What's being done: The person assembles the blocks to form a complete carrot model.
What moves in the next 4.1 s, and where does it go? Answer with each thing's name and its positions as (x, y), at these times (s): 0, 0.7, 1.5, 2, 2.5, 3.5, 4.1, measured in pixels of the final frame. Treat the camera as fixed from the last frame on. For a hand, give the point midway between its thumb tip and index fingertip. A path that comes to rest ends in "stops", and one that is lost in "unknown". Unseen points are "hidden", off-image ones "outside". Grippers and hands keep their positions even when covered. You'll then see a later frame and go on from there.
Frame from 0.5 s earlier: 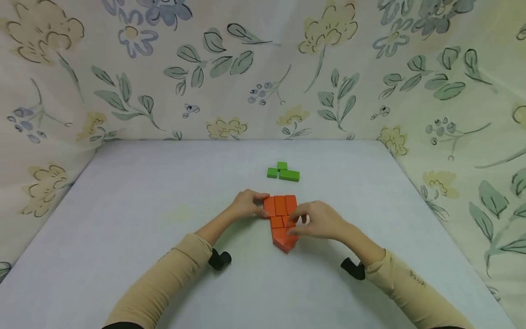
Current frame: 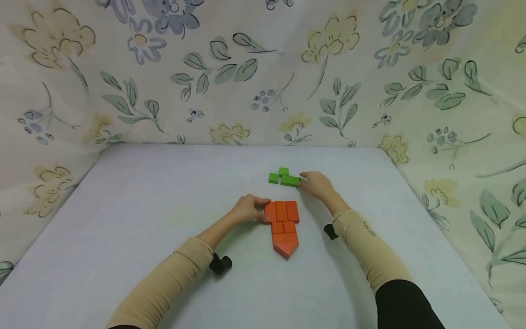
long green rectangular block: (290, 181) (283, 191) (279, 196) stops
small green square block: (284, 172) (284, 172) (284, 172) (284, 172) (283, 173) (291, 187) (291, 190)
right hand: (299, 179) (287, 192) (284, 194) (286, 188) (286, 172) (291, 187) (282, 175)

